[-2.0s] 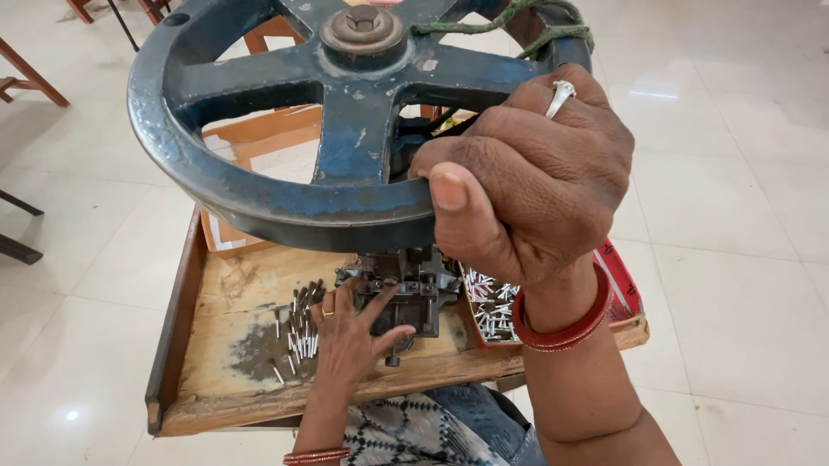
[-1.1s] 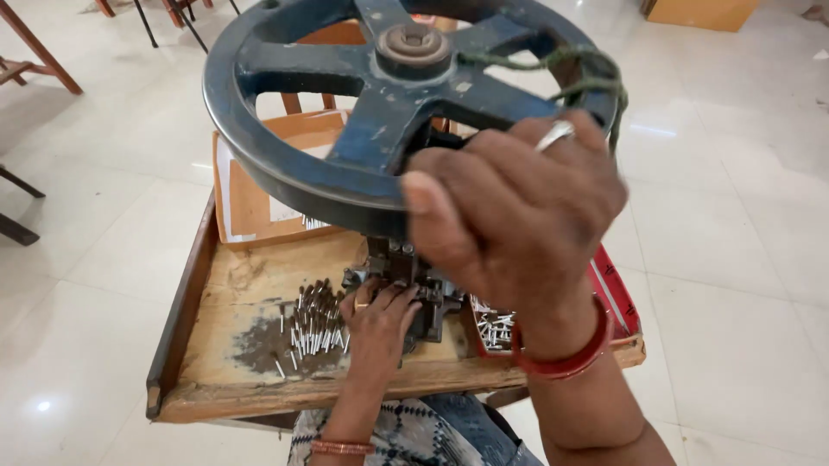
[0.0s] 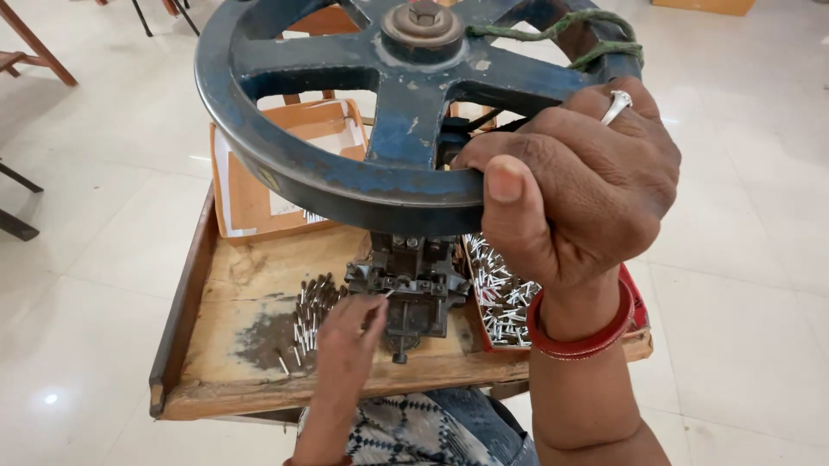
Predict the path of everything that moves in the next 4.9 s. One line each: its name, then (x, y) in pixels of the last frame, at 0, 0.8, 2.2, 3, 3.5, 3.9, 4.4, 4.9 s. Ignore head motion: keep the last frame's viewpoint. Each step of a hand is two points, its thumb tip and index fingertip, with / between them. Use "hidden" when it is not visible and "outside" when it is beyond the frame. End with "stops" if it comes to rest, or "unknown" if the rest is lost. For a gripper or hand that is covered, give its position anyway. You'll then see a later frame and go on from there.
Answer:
blue spoked press handwheel: (418, 67) (439, 59) (405, 63) (441, 57) (436, 60) (429, 61) (411, 70) (396, 68)
small metal pin: (385, 295) (408, 279) hidden hidden hidden hidden hidden hidden
left hand: (385, 306)/(383, 299) (422, 329)/(409, 284) (305, 352)/(272, 355) (413, 289)/(405, 285) (424, 323)/(407, 280) (424, 330)/(410, 285) (417, 310)/(406, 280) (468, 306)/(457, 294)
right hand: (505, 149)/(474, 148) (504, 141)/(481, 148) (511, 156)/(497, 138) (516, 142)/(489, 155) (505, 145)/(485, 150) (522, 149)/(493, 149) (295, 196)/(360, 179) (512, 170)/(488, 150)

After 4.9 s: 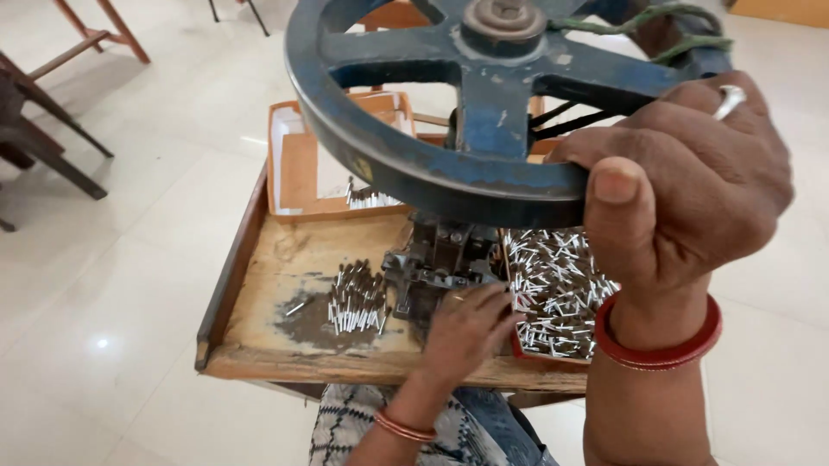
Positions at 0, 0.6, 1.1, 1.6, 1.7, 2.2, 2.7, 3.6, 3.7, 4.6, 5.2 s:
blue spoked press handwheel: (501, 62) (523, 58) (549, 63) (534, 56) (515, 64) (514, 56) (508, 55) (561, 67) (547, 70) (510, 81) (512, 66)
small metal pin: hidden (396, 290) (448, 276) hidden hidden hidden hidden hidden hidden hidden hidden
left hand: (512, 310)/(501, 296) (391, 298)/(389, 294) (471, 314)/(442, 277) (444, 315)/(449, 279) (450, 309)/(446, 270) (511, 319)/(514, 303) (319, 316)/(313, 313) (462, 284)/(446, 282) (471, 295)/(443, 281) (454, 304)/(439, 267) (457, 308)/(445, 322)
right hand: (617, 172)/(577, 151) (611, 159)/(571, 157) (621, 156)/(577, 154) (338, 131)/(424, 187) (319, 102)/(398, 157) (658, 175)/(594, 148) (614, 169)/(572, 145) (623, 151)/(583, 157) (611, 158)/(577, 165) (342, 134)/(418, 168) (611, 171)/(573, 147)

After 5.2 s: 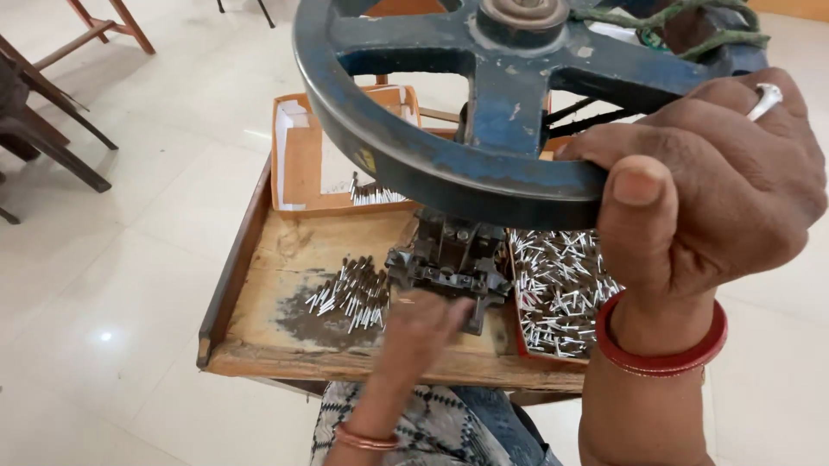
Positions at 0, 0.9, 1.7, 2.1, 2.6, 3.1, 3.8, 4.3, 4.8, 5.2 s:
blue spoked press handwheel: (519, 54) (561, 55) (539, 58) (530, 63) (518, 51) (558, 49) (562, 46) (557, 58) (532, 57) (555, 54)
small metal pin: hidden (382, 295) (382, 295) (382, 295) (322, 295) (486, 282) (487, 271) hidden hidden hidden
left hand: (458, 305)/(445, 319) (457, 289)/(449, 281) (471, 322)/(459, 289) (453, 300)/(460, 285) (312, 296)/(309, 297) (451, 293)/(446, 287) (464, 322)/(453, 279) (451, 297)/(456, 273) (486, 313)/(478, 299) (463, 292)/(462, 285)
right hand: (623, 165)/(581, 140) (642, 154)/(593, 150) (349, 127)/(419, 169) (673, 151)/(604, 149) (631, 145)/(579, 139) (655, 145)/(595, 149) (625, 144)/(591, 154) (535, 172)/(544, 178) (637, 157)/(592, 144) (628, 153)/(585, 155)

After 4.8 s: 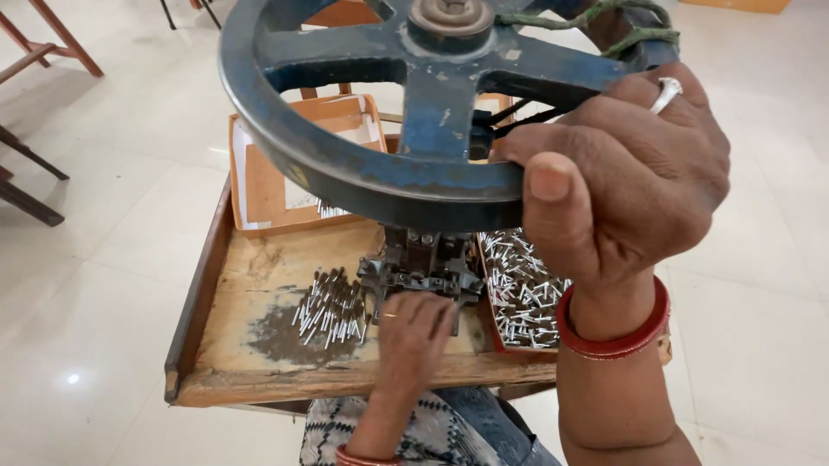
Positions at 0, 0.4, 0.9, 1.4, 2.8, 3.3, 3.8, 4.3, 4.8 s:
blue spoked press handwheel: (447, 62) (464, 58) (467, 66) (450, 56) (472, 50) (440, 45) (427, 50) (463, 50) (487, 51)
small metal pin: hidden hidden hidden hidden hidden hidden hidden (389, 290) (420, 276)
left hand: (457, 313)/(448, 299) (432, 294)/(431, 287) (538, 348)/(534, 311) (288, 322)/(284, 319) (436, 320)/(426, 284) (435, 297)/(437, 281) (314, 298)/(306, 304) (380, 305)/(377, 295) (442, 318)/(414, 278)
right hand: (550, 152)/(520, 141) (539, 150)/(512, 153) (530, 142)/(507, 149) (523, 136)/(501, 138) (516, 137)/(507, 150) (567, 142)/(532, 148) (539, 147)/(518, 124) (551, 139)/(521, 124) (552, 133)/(523, 128)

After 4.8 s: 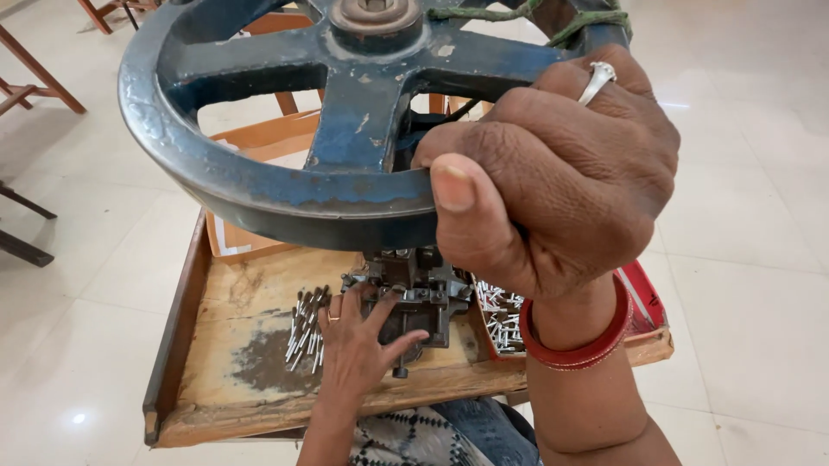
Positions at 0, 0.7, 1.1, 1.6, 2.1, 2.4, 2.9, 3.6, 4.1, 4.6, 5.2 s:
blue spoked press handwheel: (373, 65) (356, 78) (312, 62) (338, 70) (346, 72) (377, 67) (375, 75) (364, 82) (348, 65) (347, 73) (377, 70)
small metal pin: hidden hidden hidden (277, 332) (312, 321) (406, 297) (409, 295) hidden hidden hidden hidden
small metal pin: hidden hidden hidden hidden hidden hidden hidden hidden hidden (272, 341) (390, 304)
left hand: (421, 333)/(389, 294) (407, 332)/(403, 298) (477, 324)/(477, 288) (268, 342)/(264, 340) (308, 330)/(304, 325) (407, 302)/(395, 302) (422, 345)/(406, 295) (398, 326)/(382, 291) (463, 317)/(468, 299) (269, 351)/(264, 350) (382, 322)/(378, 309)
right hand: (449, 149)/(437, 142) (162, 215)/(272, 197) (486, 158)/(449, 137) (479, 175)/(435, 138) (453, 162)/(434, 152) (460, 143)/(441, 147) (441, 152)/(433, 152) (89, 131)/(219, 208) (530, 162)/(475, 145) (463, 153)/(446, 143) (451, 151)/(440, 162)

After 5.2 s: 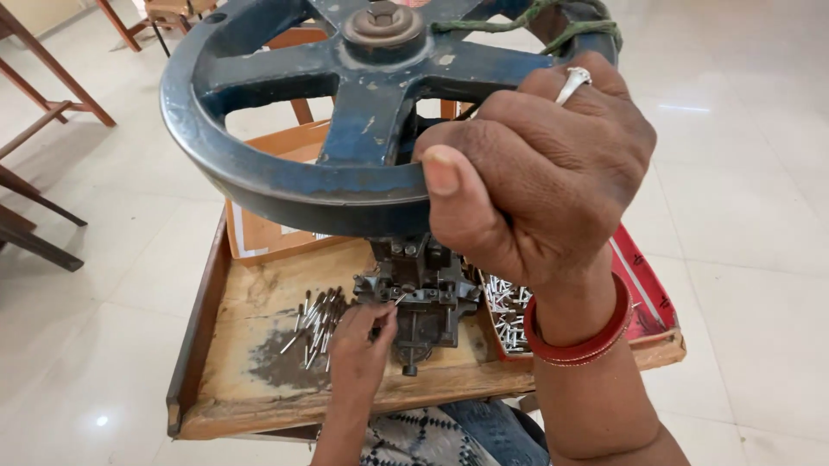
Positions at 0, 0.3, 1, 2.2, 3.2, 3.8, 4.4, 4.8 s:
blue spoked press handwheel: (382, 69) (385, 77) (384, 70) (359, 78) (384, 77) (371, 83) (365, 76) (374, 79)
small metal pin: (289, 344) (289, 344) (289, 344) (269, 340) (417, 287) hidden hidden hidden
small metal pin: hidden hidden hidden hidden hidden hidden (294, 322) (383, 307)
left hand: (391, 316)/(387, 304) (421, 312)/(401, 292) (426, 340)/(411, 297) (275, 350)/(272, 348) (431, 348)/(413, 299) (418, 321)/(409, 293) (291, 329)/(287, 333) (379, 321)/(372, 313)
right hand: (446, 137)/(439, 151) (440, 139)/(436, 148) (452, 138)/(431, 145) (463, 157)/(437, 132) (445, 146)/(439, 148) (368, 170)/(401, 178) (460, 154)/(451, 140) (469, 154)/(450, 148)

